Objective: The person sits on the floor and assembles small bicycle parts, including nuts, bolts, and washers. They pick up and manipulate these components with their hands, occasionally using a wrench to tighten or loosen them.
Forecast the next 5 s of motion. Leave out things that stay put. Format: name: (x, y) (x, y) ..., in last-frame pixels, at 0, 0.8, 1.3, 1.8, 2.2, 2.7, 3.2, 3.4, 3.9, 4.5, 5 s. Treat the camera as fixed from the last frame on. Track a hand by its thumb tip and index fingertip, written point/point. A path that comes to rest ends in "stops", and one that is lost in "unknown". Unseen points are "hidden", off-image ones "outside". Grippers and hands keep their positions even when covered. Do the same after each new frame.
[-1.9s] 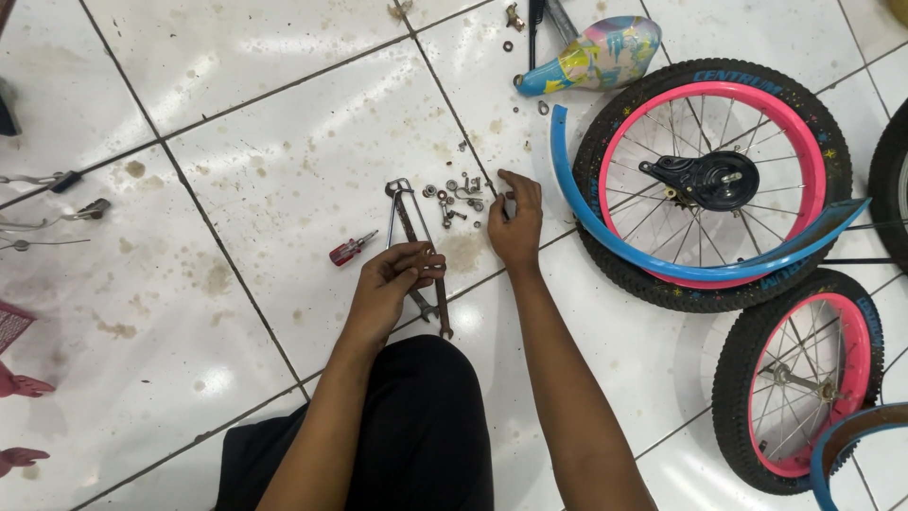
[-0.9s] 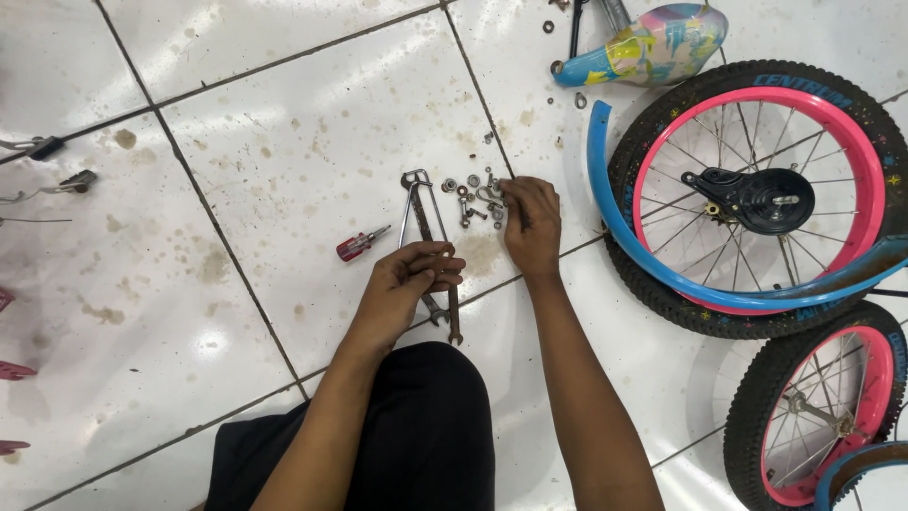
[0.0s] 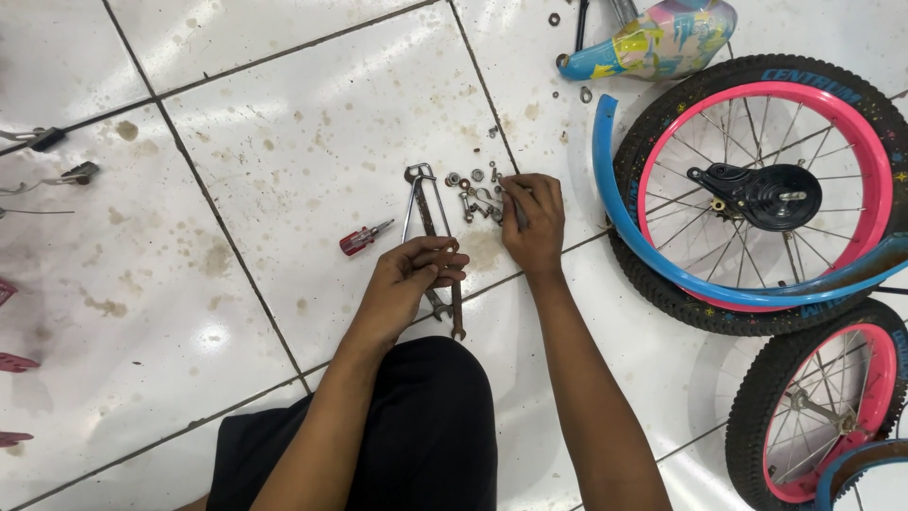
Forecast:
right hand: (507, 193)/(500, 183) (510, 189)/(516, 187) (524, 184)/(530, 179) (540, 182)/(538, 177) (496, 199)/(501, 188) (486, 227)/(494, 212) (504, 227)/(515, 209) (514, 218)/(521, 201) (495, 205)/(495, 194) (483, 219)/(478, 208) (515, 237)/(535, 222)

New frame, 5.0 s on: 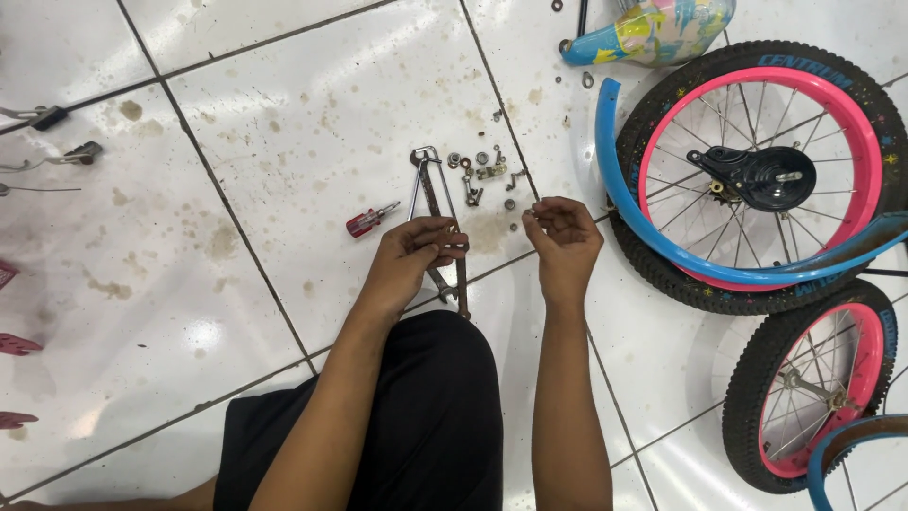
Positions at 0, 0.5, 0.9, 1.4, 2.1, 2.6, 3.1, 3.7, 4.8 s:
left hand: (437, 250)/(456, 223) (443, 242)/(458, 229) (463, 257)/(465, 243) (467, 251)/(467, 242) (466, 248)/(466, 241) (465, 248)/(466, 241) (467, 248)/(462, 244) (461, 243)/(457, 238) (455, 239)/(458, 234)
right hand: (522, 218)/(541, 203) (473, 255)/(479, 239) (472, 246)/(477, 237) (475, 245)/(481, 237) (477, 241)/(469, 235) (472, 239)/(465, 240) (469, 249)/(468, 236) (465, 245)/(462, 233) (458, 238)/(456, 225)

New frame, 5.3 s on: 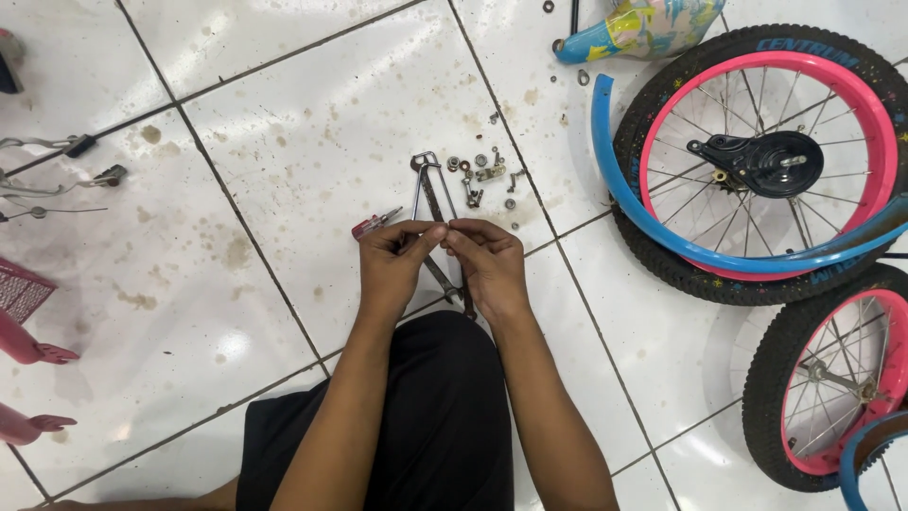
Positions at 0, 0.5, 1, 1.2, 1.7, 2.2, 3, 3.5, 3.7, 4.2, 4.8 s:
small silver screw: (494, 116) (494, 116) (494, 116) (494, 116) (494, 116) (494, 116) (494, 116) (495, 117) (492, 121) (490, 122) (469, 129)
left hand: (446, 226)/(443, 225) (444, 214)/(436, 228) (420, 208)/(425, 228) (433, 213)/(432, 233) (438, 214)/(440, 234) (438, 217)/(446, 235) (439, 218)/(446, 237) (441, 218)/(445, 237) (443, 220)/(447, 238) (415, 238)/(436, 234) (424, 238)/(441, 227)
right hand: (447, 237)/(452, 222) (437, 237)/(439, 223) (444, 228)/(444, 213) (436, 234)/(435, 218) (439, 231)/(439, 223) (490, 191)/(490, 184) (523, 168)/(520, 156) (510, 118)/(496, 104) (506, 120)/(497, 116) (520, 126)/(517, 110) (490, 120)/(489, 117)

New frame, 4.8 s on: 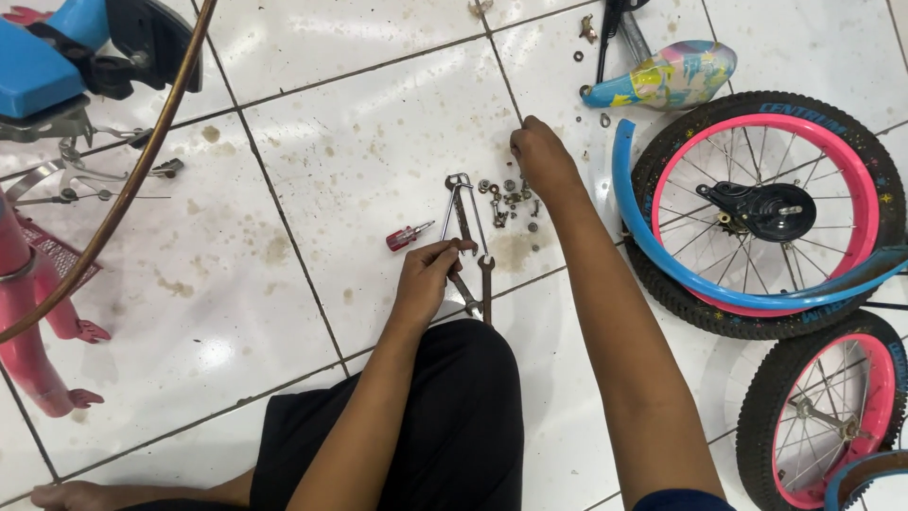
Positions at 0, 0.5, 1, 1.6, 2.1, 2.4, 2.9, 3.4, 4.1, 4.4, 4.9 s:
rusty slotted metal plate: (460, 246) (425, 241) (252, 312) (243, 293) (258, 293) (261, 293) (264, 295) (260, 296) (276, 292) stops
small silver screw: (501, 156) (485, 161) (279, 300) (270, 287) (273, 286) (266, 292) (270, 289) (267, 292) (280, 293) (273, 296) (270, 293)
left hand: (453, 251)/(469, 243) (434, 246)/(439, 227) (264, 328)/(265, 297) (251, 308)/(254, 288) (260, 310)/(259, 288) (262, 313)/(262, 289) (261, 315)/(266, 288) (252, 311)/(265, 289) (276, 298)/(288, 282) (266, 299)/(283, 280) (260, 298)/(275, 278)
right hand: (516, 150)/(515, 147) (487, 164)/(486, 159) (276, 313)/(275, 296) (272, 294)/(271, 284) (275, 290)/(283, 280) (267, 299)/(273, 280) (277, 294)/(276, 276) (275, 296)/(270, 283) (288, 297)/(278, 287) (277, 303)/(271, 289) (287, 286)/(290, 270)

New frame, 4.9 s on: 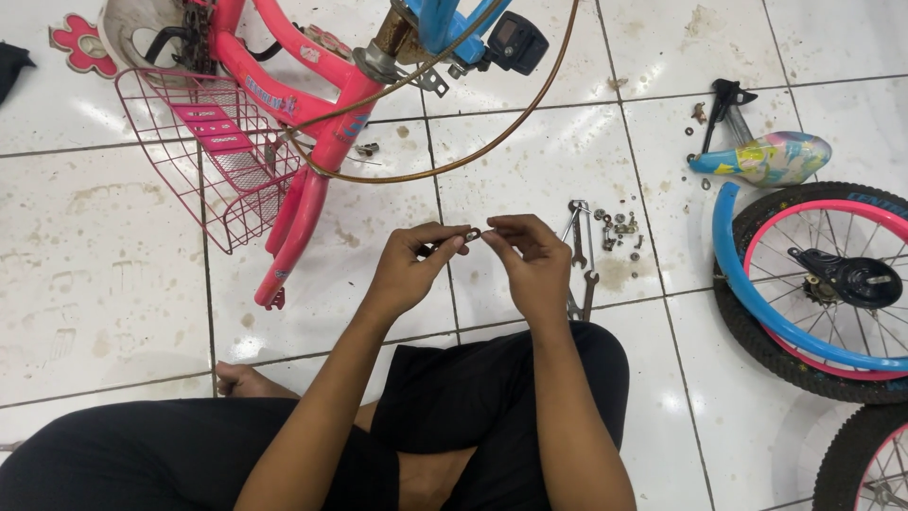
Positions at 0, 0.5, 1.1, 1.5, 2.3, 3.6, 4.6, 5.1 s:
rusty slotted metal plate: (468, 237) (467, 240) (462, 238) (446, 225) (450, 237) (457, 236) (580, 228) (591, 243)
left hand: (461, 238)/(474, 227) (466, 241)/(479, 231) (464, 236)/(467, 236) (446, 221)/(449, 223) (440, 222)/(444, 223) (452, 224)/(456, 226) (590, 233)/(575, 215) (606, 253)/(597, 238)
right hand: (483, 234)/(492, 221) (466, 244)/(473, 236) (479, 246)/(485, 235) (476, 252)/(479, 241) (453, 260)/(461, 242) (451, 261)/(459, 251) (582, 247)/(588, 226) (644, 272)/(651, 255)

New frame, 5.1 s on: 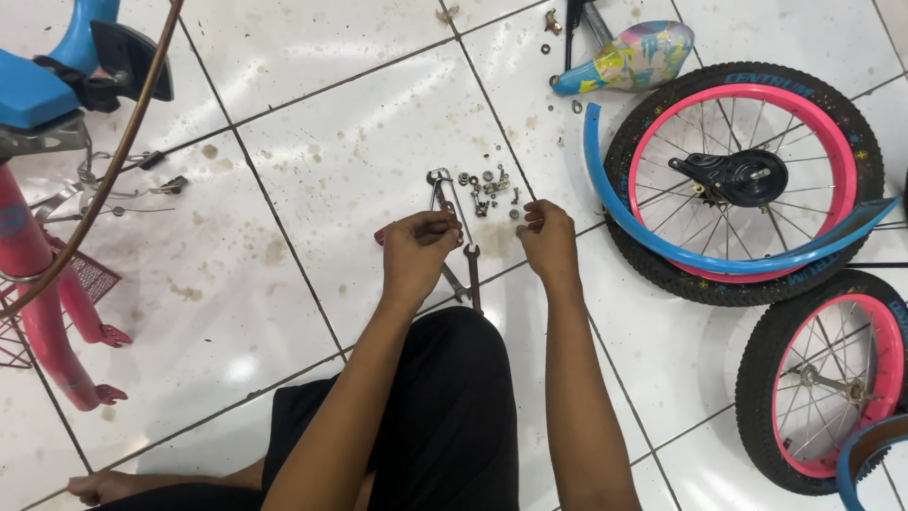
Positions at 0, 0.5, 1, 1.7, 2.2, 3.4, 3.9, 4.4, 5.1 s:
rusty slotted metal plate: (443, 226) (448, 227) (446, 233) (473, 212) (492, 223) (462, 222) stops
small hex nut: (513, 236) (515, 235) (509, 221) (499, 234) (509, 231) (492, 214) (505, 213) (486, 218) (468, 225)
left hand: (459, 233)/(450, 217) (463, 238)/(451, 219) (461, 242)/(457, 222) (485, 220)/(485, 207) (493, 239)/(496, 220) (463, 238)/(469, 217) (462, 239)/(467, 221) (459, 242)/(465, 226) (465, 238)/(472, 217)
right hand: (521, 232)/(526, 210) (512, 237)/(519, 219) (505, 228)/(511, 210) (496, 242)/(502, 229) (503, 235)/(519, 226) (490, 221)/(495, 208) (504, 218)/(509, 207) (491, 226)/(488, 212) (465, 231)/(471, 217)

